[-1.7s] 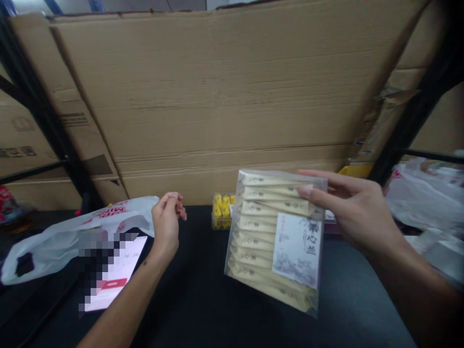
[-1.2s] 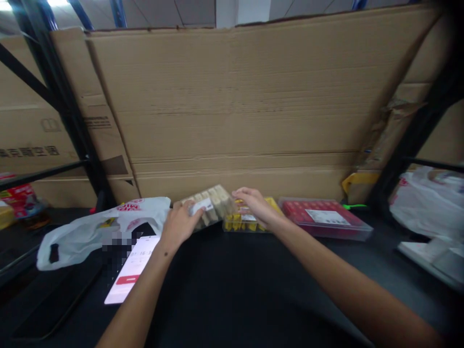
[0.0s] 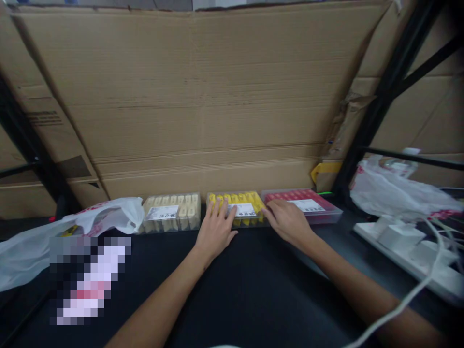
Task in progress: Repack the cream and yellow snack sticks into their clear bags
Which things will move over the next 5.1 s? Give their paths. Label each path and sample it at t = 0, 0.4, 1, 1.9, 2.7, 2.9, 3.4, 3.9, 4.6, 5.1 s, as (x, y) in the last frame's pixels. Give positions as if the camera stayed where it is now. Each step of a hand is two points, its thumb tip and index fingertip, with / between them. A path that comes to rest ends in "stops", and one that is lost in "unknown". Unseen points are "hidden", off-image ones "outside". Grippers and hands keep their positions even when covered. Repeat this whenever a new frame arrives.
clear plastic bag with white label: (235, 209) (238, 213) (237, 220) (220, 212) (225, 222) (227, 221) (226, 221) (224, 223) (218, 229) (215, 231)
yellow snack packet: hidden hidden hidden (192, 210) (181, 219) (179, 220) (180, 220) (185, 221) (187, 222) (191, 224)
yellow snack packet: hidden hidden hidden (203, 210) (192, 221) (190, 221) (191, 222) (196, 222) (198, 225) (200, 227)
bunch of yellow snack packets: (249, 203) (250, 207) (250, 212) (246, 203) (240, 218) (239, 218) (239, 218) (244, 219) (244, 220) (241, 217)
left hand: (235, 232)/(235, 208) (231, 227)/(233, 216) (211, 216)/(215, 213) (194, 201)/(194, 193) (190, 207)/(191, 206) (187, 206)/(192, 206) (187, 205)/(191, 206) (193, 207)/(194, 208) (195, 207)/(196, 208) (196, 210)/(196, 207)
right hand: (264, 208)/(268, 211) (264, 207)/(267, 213) (262, 213)/(270, 225) (264, 208)/(260, 205) (259, 219)/(254, 213) (262, 216)/(257, 211) (266, 208)/(266, 212) (262, 210)/(268, 214) (267, 211)/(256, 212) (241, 238)/(243, 220)

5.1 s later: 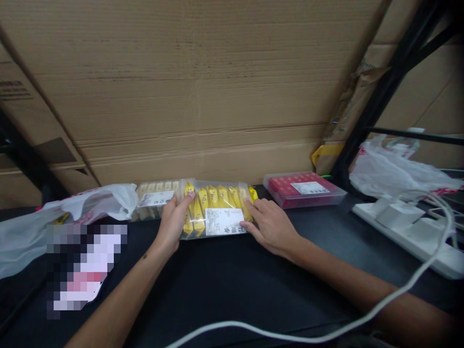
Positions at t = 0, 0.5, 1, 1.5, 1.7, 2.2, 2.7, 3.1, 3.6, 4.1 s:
clear plastic bag with white label: (220, 210) (221, 210) (225, 210) (226, 210) (229, 213) (231, 214) stops
bunch of yellow snack packets: (241, 200) (241, 203) (247, 204) (244, 201) (249, 205) (252, 209) (256, 212) (258, 215) (262, 219) (262, 218)
left hand: (194, 194)/(194, 192) (195, 195)/(194, 195) (194, 194)/(195, 194) (197, 195)/(195, 194) (200, 195)/(197, 193) (201, 196)/(198, 194) (201, 196)/(199, 196) (201, 197)/(199, 197) (201, 196)/(200, 200) (202, 197)/(203, 200)
right hand: (242, 222)/(243, 204) (257, 208)/(248, 203) (272, 219)/(269, 218) (272, 203)/(265, 195) (272, 199)/(269, 194) (271, 196)/(274, 196) (277, 208)/(270, 196) (274, 208)/(265, 193) (278, 206)/(269, 200) (276, 204)/(267, 198)

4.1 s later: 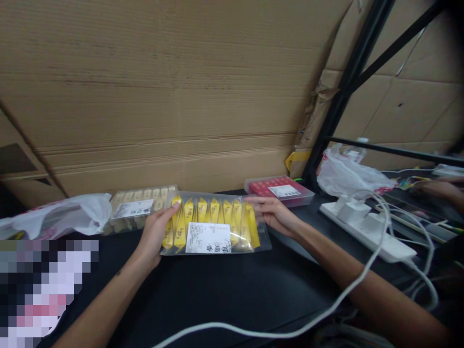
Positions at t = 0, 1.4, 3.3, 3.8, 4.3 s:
clear plastic bag with white label: (214, 224) (221, 214) (180, 226) (156, 224) (183, 224)
yellow snack packet: (171, 223) (184, 207) (190, 214) (180, 218) (199, 210)
yellow snack packet: (181, 226) (196, 212) (197, 213) (189, 216) (205, 210)
small blue object: hidden hidden hidden (304, 227) (314, 223)
left hand: (182, 206)/(184, 208) (194, 207)/(177, 180) (157, 210)/(141, 186) (144, 206)/(128, 180) (172, 209)/(149, 185)

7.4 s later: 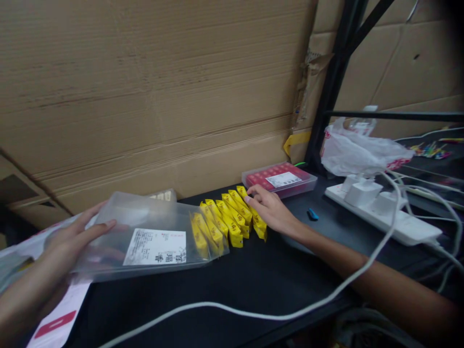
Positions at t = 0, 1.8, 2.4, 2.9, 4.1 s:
clear plastic bag with white label: (151, 237) (130, 199) (157, 194) (169, 196) (184, 205)
yellow snack packet: (199, 238) (200, 242) (193, 234) (252, 150) (230, 193)
yellow snack packet: (209, 235) (205, 253) stops
left hand: (123, 227)/(109, 202) (98, 199)/(93, 183) (128, 208)/(109, 197) (128, 210)/(117, 195) (140, 212)/(132, 194)
right hand: (246, 198)/(246, 198) (257, 190)/(258, 198) (187, 258)/(199, 246) (251, 170)/(257, 169) (240, 203)/(243, 202)

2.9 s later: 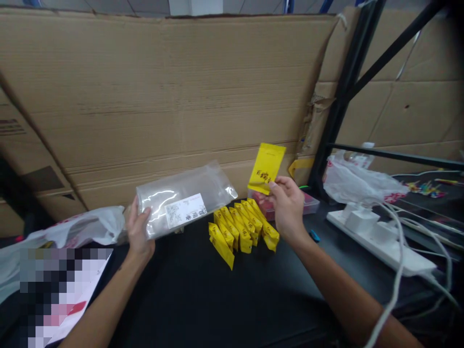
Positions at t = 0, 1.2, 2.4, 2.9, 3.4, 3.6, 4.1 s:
clear plastic bag with white label: (186, 200) (199, 209) (227, 229) (232, 229) (236, 234) (193, 201) (189, 201)
yellow snack packet: (266, 168) (241, 205) (222, 217) (204, 224) (186, 232) (152, 217) (154, 218)
yellow snack packet: (221, 246) (221, 246) (221, 246) (221, 246) (221, 246) (221, 246) (213, 251)
left hand: (151, 208)/(141, 193) (162, 210)/(155, 194) (183, 215)/(180, 195) (184, 216)/(183, 197) (189, 223)/(184, 194) (159, 208)/(150, 187) (159, 210)/(141, 190)
right hand: (266, 185)/(270, 185) (251, 213)/(254, 213) (257, 246)/(236, 238) unknown

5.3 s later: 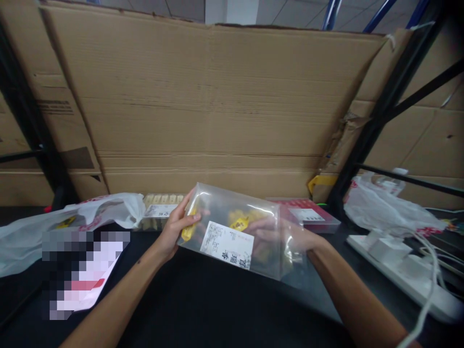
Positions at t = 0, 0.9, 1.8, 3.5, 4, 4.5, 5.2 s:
clear plastic bag with white label: (238, 232) (201, 190) (219, 205) (208, 194) hidden hidden (236, 230)
yellow snack packet: (189, 225) (164, 203) (176, 211) (169, 203) hidden hidden (187, 217)
yellow snack packet: (241, 222) (172, 199) (184, 209) (177, 199) hidden hidden (195, 213)
yellow snack packet: hidden (237, 236) (260, 198) (183, 204) hidden hidden (201, 219)
yellow snack packet: (245, 241) (245, 241) (245, 241) (245, 241) (236, 230) (280, 187) (260, 222)
left hand: (201, 214)/(197, 188) (178, 197)/(160, 179) (188, 207)/(173, 181) (189, 205)/(167, 177) unknown
right hand: (257, 234)/(242, 233) (236, 233)/(244, 233) (262, 206)/(263, 201) (267, 208)/(263, 207) (241, 236)/(241, 239) (275, 201)/(281, 189) (261, 246)/(253, 247)

